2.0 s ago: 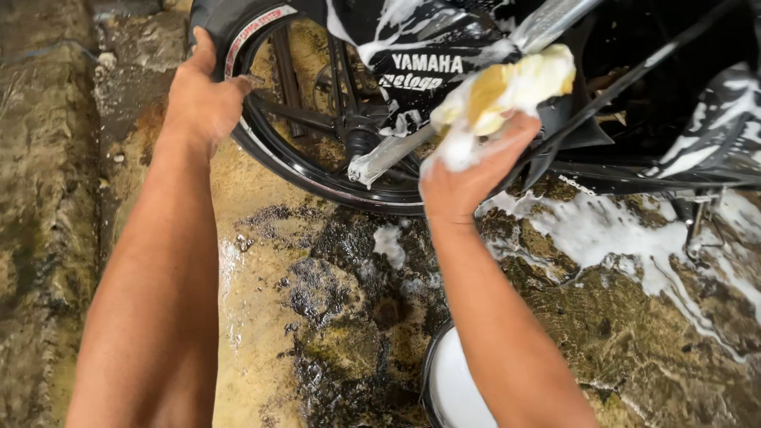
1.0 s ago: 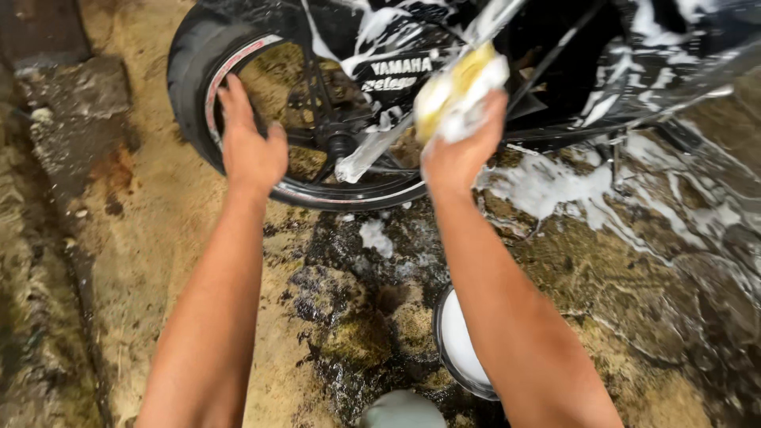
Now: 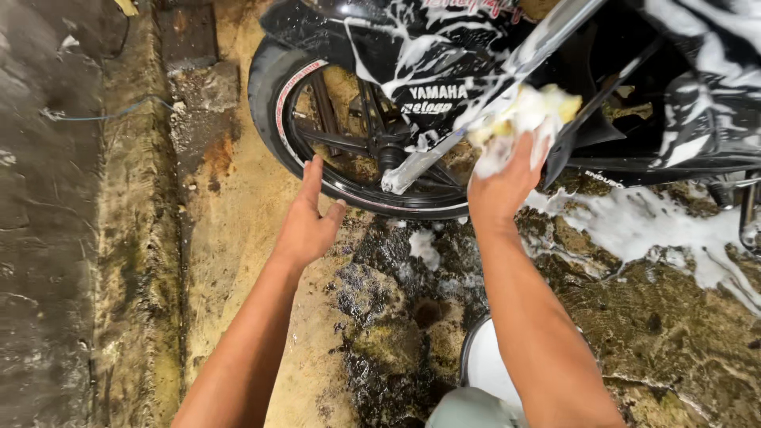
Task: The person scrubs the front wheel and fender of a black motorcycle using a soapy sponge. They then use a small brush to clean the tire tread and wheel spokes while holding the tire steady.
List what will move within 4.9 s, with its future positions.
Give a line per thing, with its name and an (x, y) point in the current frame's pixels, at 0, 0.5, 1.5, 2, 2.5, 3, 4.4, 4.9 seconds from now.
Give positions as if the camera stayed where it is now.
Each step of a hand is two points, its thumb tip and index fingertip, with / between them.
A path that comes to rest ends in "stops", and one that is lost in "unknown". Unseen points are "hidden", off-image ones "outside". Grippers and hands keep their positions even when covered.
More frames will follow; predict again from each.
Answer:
yellow soapy sponge: (523, 117) (581, 165) (576, 155) (559, 88) (551, 75) (570, 160) (349, 12) outside
left hand: (342, 205)/(319, 159) (364, 194)/(345, 144) (340, 216)/(326, 174) (344, 218)/(333, 177) (335, 225)/(320, 183) (332, 216)/(320, 176) (293, 250)/(268, 202) (279, 216)/(269, 177)
right hand: (492, 141)/(521, 128) (599, 175)/(590, 161) (551, 183)/(578, 160) (576, 101)/(578, 83) (528, 86)/(545, 41) (552, 174)/(583, 150) (316, 42)/(342, 10) (350, 2)/outside

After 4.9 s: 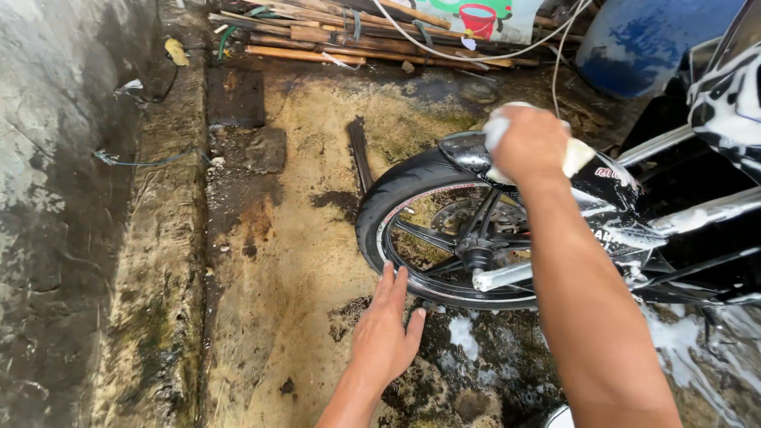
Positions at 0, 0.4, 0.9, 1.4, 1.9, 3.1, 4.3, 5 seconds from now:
yellow soapy sponge: (535, 145) (531, 150) (546, 156) (533, 159) (585, 165) (567, 169) (590, 356) hidden
left hand: (421, 312)/(402, 269) (419, 291)/(402, 251) (417, 293)/(399, 255) (426, 292)/(408, 255) (418, 291)/(399, 253) (421, 292)/(402, 254) (472, 336)/(461, 298) outside/(562, 405)
right hand: (500, 138)/(496, 127) (489, 164)/(502, 134) (511, 174)/(524, 151) (492, 180)/(506, 154) (554, 179)/(587, 142) (529, 169)/(540, 159) (567, 372)/(588, 355) outside

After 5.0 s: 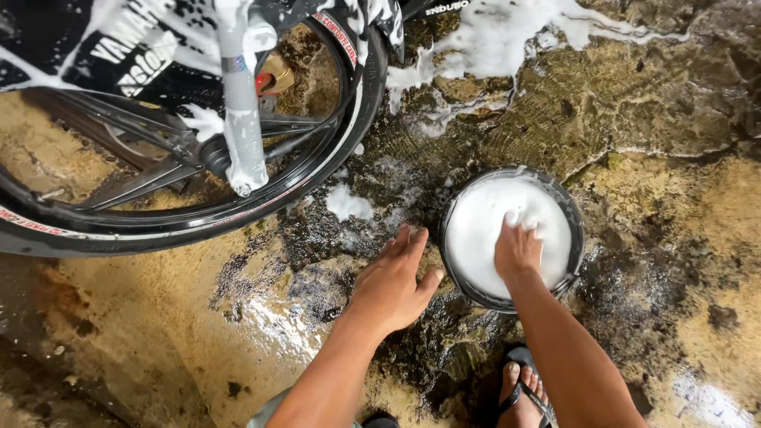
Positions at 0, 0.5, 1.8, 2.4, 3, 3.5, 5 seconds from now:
yellow soapy sponge: hidden hidden (514, 206) (500, 216) (487, 226) (486, 152) outside
left hand: (436, 271)/(421, 230) (439, 262)/(420, 222) (455, 244)/(427, 208) (453, 271)/(417, 231) (509, 246)/(468, 193) (479, 192)/(422, 130) (335, 119)/(271, 73)
right hand: (505, 243)/(507, 223) (507, 270)/(503, 260) (518, 227)/(515, 213) (476, 248)/(479, 246) (517, 221)/(476, 200) (494, 160)/(500, 134) outside

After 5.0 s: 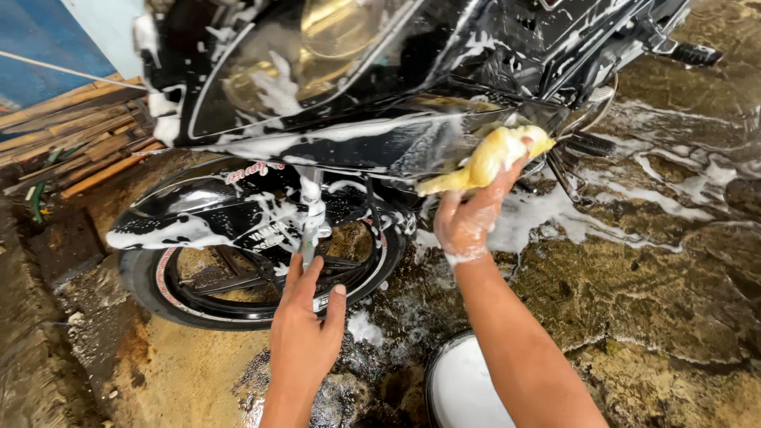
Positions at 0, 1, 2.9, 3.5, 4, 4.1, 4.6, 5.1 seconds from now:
yellow soapy sponge: (499, 157) (505, 161) (497, 203) (517, 186) (451, 220) (465, 216) (546, 147) (515, 134)
left hand: (340, 288)/(319, 256) (366, 303)/(349, 265) (383, 273)/(372, 241) (387, 274)/(378, 242) (390, 276)/(377, 245) (387, 273)/(373, 242) (404, 264)/(389, 230) (394, 284)/(375, 248)
right hand: (486, 179)/(519, 149) (474, 184)/(513, 183) (475, 213)/(486, 201) (504, 194)/(521, 182) (446, 222)/(446, 217) (466, 220)/(470, 220) (526, 167)/(544, 149) (494, 153)/(552, 123)

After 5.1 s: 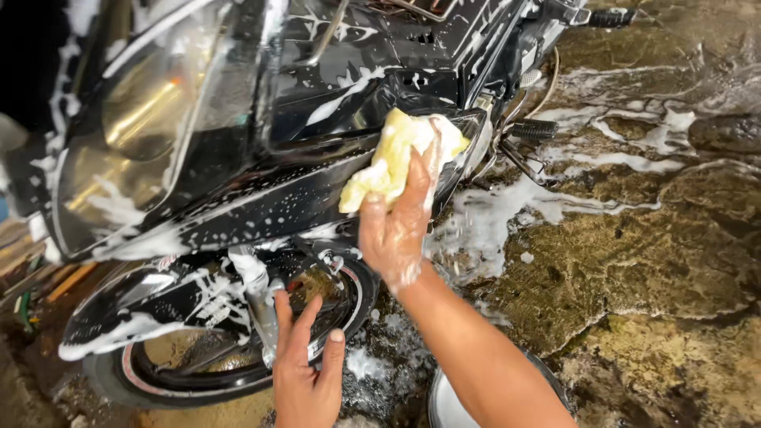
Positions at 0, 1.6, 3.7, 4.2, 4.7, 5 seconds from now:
yellow soapy sponge: (400, 158) (231, 61) outside (194, 248) (121, 291) (223, 244)
left hand: (337, 328)/(317, 293) (269, 384)/(260, 357) (221, 396)/(208, 364) (213, 395)/(202, 364) (167, 410)/(149, 389) (154, 420)/(144, 392)
right hand: (389, 180)/(429, 141) (188, 131)/(182, 47) outside (172, 244)/(133, 260) (49, 338)/(51, 330) (173, 267)/(187, 223)

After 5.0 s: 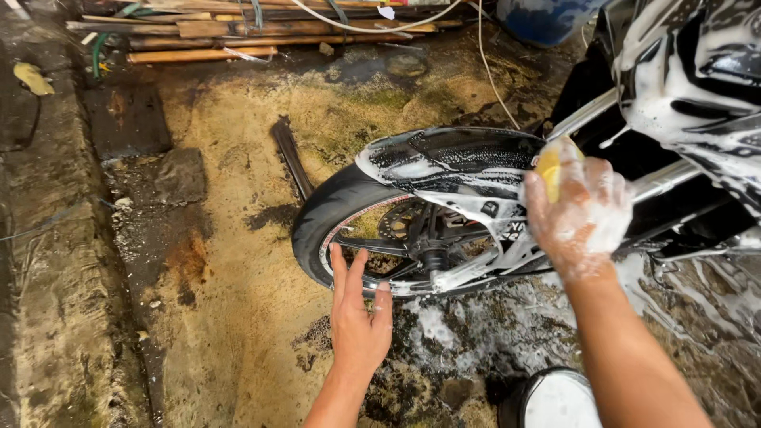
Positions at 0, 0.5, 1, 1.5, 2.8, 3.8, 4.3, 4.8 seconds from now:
yellow soapy sponge: (559, 176) (530, 255) (576, 408) hidden outside stops
black bucket of suds: (561, 403) (561, 403) (561, 403) outside outside (419, 402) stops
small purple brush: hidden hidden hidden hidden (440, 408) (414, 402) (446, 353) (436, 266)
left hand: (383, 284)/(364, 249) (404, 296)/(390, 261) (523, 387)/(511, 352) outside (393, 408)/(379, 391) (374, 346)/(374, 321) (361, 300)/(355, 275) (322, 285)/(322, 258)
right hand: (528, 168)/(567, 139) (504, 236)/(521, 234) (552, 388)/(565, 387) outside (446, 421)/(444, 422) (409, 408)/(417, 410) (457, 375)/(448, 376) (392, 281)/(406, 279)

